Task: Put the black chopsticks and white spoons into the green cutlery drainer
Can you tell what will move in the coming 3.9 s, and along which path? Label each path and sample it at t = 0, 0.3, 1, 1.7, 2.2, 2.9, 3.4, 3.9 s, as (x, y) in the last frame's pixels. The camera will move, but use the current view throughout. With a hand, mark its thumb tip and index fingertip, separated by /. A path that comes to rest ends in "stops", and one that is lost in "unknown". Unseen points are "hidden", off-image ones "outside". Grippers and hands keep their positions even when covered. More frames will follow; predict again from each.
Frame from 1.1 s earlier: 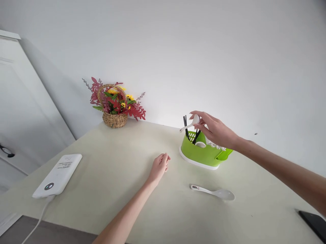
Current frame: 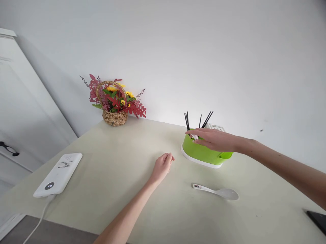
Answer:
long white spoon: (216, 192) (216, 192) (216, 192) (223, 135) (201, 127) (190, 131) (195, 132) (195, 132)
left hand: (173, 153)/(173, 162) (174, 153)/(173, 162) (176, 155)/(175, 164) (180, 160)/(178, 168) (181, 162)/(180, 171) stops
right hand: (195, 140)/(187, 136) (194, 142)/(186, 138) (238, 188)/(235, 186) (243, 132)/(236, 136) (214, 124)/(208, 126) (189, 126)/(193, 131) (214, 131)/(220, 125) unknown

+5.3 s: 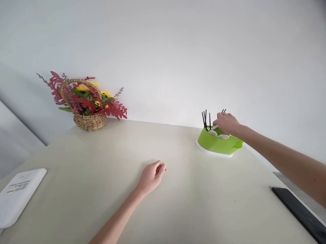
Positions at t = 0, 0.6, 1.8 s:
left hand: (166, 164)/(166, 174) (167, 165)/(166, 174) (159, 156)/(160, 159)
right hand: (216, 126)/(215, 127) (207, 123)/(214, 128) (184, 182)/(177, 162)

